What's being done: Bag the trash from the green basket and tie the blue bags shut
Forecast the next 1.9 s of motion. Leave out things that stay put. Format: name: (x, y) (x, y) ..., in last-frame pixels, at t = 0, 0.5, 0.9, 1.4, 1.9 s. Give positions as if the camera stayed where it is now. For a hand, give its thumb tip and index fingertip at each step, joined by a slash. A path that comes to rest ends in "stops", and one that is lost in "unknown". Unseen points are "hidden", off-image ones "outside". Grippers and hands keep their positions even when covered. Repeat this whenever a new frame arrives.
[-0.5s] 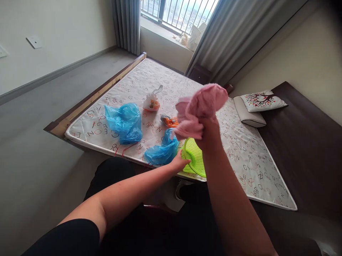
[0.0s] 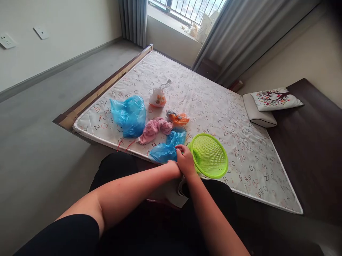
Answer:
empty blue drawstring bag: (168, 148) (169, 149) (170, 149) (172, 145) (175, 153)
right hand: (177, 149)/(174, 148) (171, 161)/(171, 158) (189, 151)/(187, 147) (198, 146)/(202, 142) (190, 145)/(195, 141)

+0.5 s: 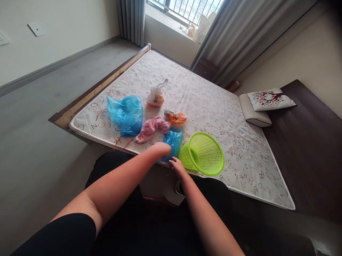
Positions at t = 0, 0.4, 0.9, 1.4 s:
right hand: (169, 160)/(168, 157) (186, 150)/(184, 145) (194, 144)/(198, 140) (186, 143)/(192, 140)

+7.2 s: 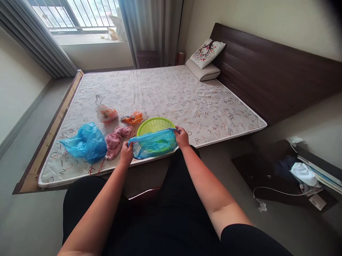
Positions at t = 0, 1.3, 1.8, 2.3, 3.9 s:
empty blue drawstring bag: (154, 144) (141, 150) (142, 150) (145, 148) (136, 138)
green plastic basket: (156, 134) (130, 141) (133, 139) (135, 136) (130, 126)
left hand: (133, 140)/(131, 145) (128, 140)/(126, 139) (128, 143)/(127, 141) (126, 133)/(128, 139) (134, 136)/(134, 136)
right hand: (174, 130)/(176, 133) (147, 134)/(148, 134) (152, 135)/(152, 132) (155, 125)/(158, 128) (147, 128)/(154, 129)

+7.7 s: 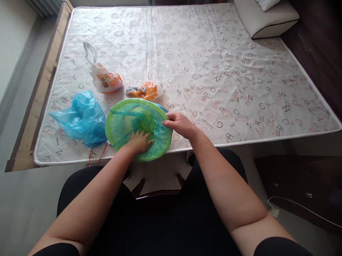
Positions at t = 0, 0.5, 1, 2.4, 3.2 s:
empty blue drawstring bag: (140, 129) (136, 131) (139, 132) (138, 141) (181, 96)
green plastic basket: (139, 129) (135, 132) (138, 132) (137, 142) (181, 96)
left hand: (153, 140)/(150, 133) (163, 138)/(168, 131) (137, 122)/(137, 114) (157, 138)/(155, 140) (135, 141)/(134, 136)
right hand: (161, 124)/(171, 124) (157, 128)/(167, 128) (162, 125)/(171, 126) (160, 127)/(170, 129) (198, 103)/(199, 109)

